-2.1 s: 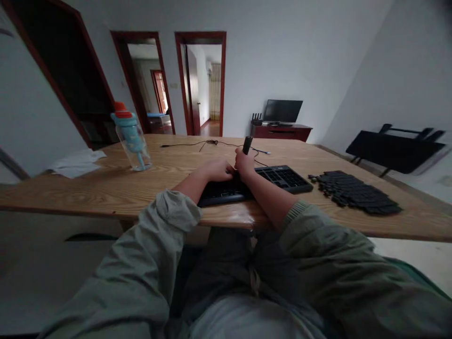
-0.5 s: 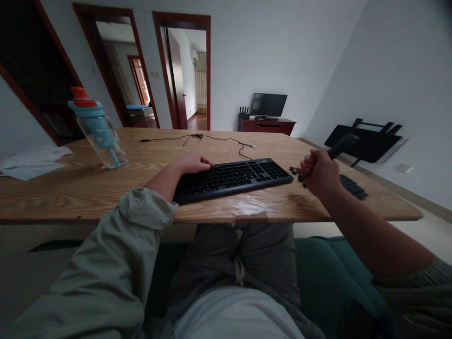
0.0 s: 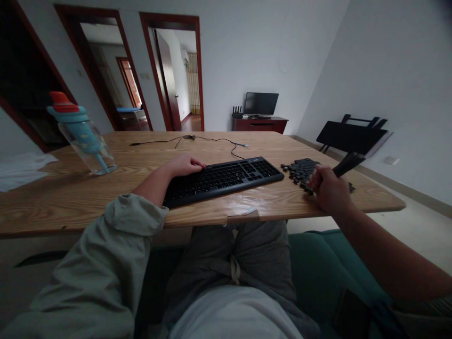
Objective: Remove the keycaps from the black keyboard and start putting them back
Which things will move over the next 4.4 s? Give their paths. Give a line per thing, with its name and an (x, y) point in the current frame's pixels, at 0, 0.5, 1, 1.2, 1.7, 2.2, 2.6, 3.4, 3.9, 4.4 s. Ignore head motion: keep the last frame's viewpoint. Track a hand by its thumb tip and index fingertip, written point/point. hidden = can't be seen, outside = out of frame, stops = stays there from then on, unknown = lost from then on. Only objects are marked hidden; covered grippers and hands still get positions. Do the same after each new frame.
black keycap puller tool: (342, 156) (362, 167) (329, 205) (331, 207) (345, 219) (348, 215) (340, 215) (382, 168) (225, 141) (227, 145)
small black keycap: (300, 185) (310, 194) (314, 198) (317, 199) (329, 202) (332, 204) (325, 199) hidden hidden hidden
left hand: (201, 170)/(206, 170) (204, 171)/(206, 170) (204, 171)/(206, 170) (204, 170)/(207, 170) (205, 170)/(207, 170) (204, 170)/(206, 169) (204, 169)/(206, 169) (197, 166)/(199, 164) (189, 171)/(192, 172) (204, 172)/(208, 171)

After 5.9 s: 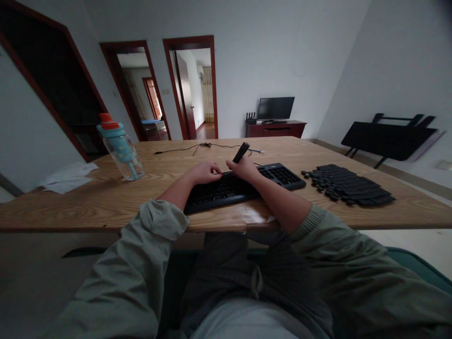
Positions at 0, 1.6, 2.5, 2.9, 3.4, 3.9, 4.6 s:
black keycap puller tool: (241, 153) (228, 148) (282, 154) (319, 158) (382, 174) (367, 192) (351, 213)
right hand: (226, 162)/(232, 170) (219, 155)/(220, 161) unknown

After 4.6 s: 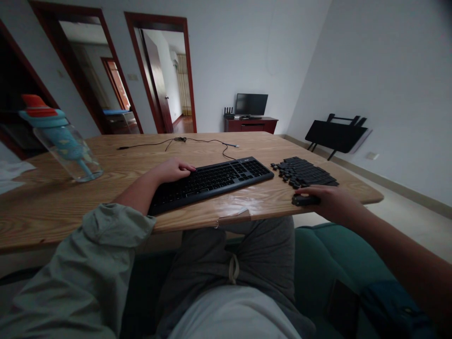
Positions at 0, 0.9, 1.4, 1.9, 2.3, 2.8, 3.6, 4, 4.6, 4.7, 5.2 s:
black keycap puller tool: (307, 200) (309, 201) (340, 162) (211, 141) (211, 152) (211, 152) (210, 153) (208, 152) (203, 148) stops
left hand: (191, 175)/(196, 173) (191, 174)/(196, 172) (189, 173)/(194, 170) (180, 170)/(185, 169) (184, 171)/(188, 170) (191, 174)/(192, 174) (190, 176)/(192, 177) (188, 174)/(190, 173) (189, 173)/(193, 175) (188, 173)/(192, 175) (187, 176)/(190, 178)
right hand: (305, 202)/(295, 194) (307, 202)/(299, 188) (305, 164)/(295, 161) (188, 148)/(189, 150) (195, 160)/(201, 168) (195, 161)/(201, 166) (198, 166)/(201, 167) (197, 166)/(199, 167) unknown

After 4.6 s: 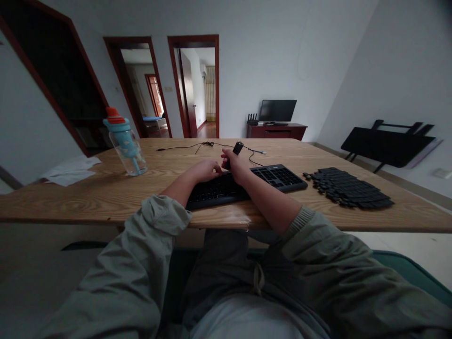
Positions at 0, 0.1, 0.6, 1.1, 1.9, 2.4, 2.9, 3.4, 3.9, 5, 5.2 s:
black keycap puller tool: (235, 152) (235, 151) (233, 149) (227, 149) (240, 145) (293, 153) (384, 167) (363, 172) (367, 173) stops

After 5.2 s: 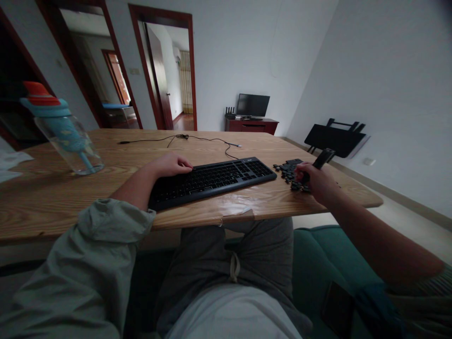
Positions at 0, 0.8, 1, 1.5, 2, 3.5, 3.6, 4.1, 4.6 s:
black keycap puller tool: (321, 161) (260, 131) (215, 127) (208, 140) (207, 141) (199, 143) (199, 143) (201, 143) (197, 142)
left hand: (192, 172)/(193, 172) (178, 172)/(176, 171) (172, 173)/(169, 177) (174, 172)/(174, 174) (183, 173)/(188, 173) stops
right hand: (297, 165)/(299, 171) (233, 127)/(233, 139) (196, 123)/(199, 131) (193, 139)/(195, 147) (192, 141)/(193, 149) (183, 142)/(187, 154) (184, 143)/(188, 154) (185, 145)/(191, 153) (188, 145)/(188, 153)

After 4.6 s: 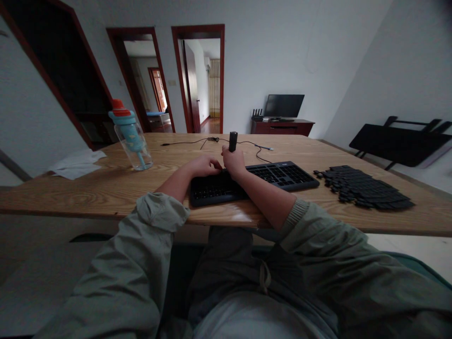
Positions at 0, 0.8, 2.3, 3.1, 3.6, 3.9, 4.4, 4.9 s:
right hand: (223, 146)/(223, 154) (221, 149)/(232, 160) (222, 154)/(230, 161) (221, 154)/(230, 161) (225, 157)/(230, 164) (225, 160)/(228, 165) (222, 161)/(225, 165) (222, 162)/(228, 169)

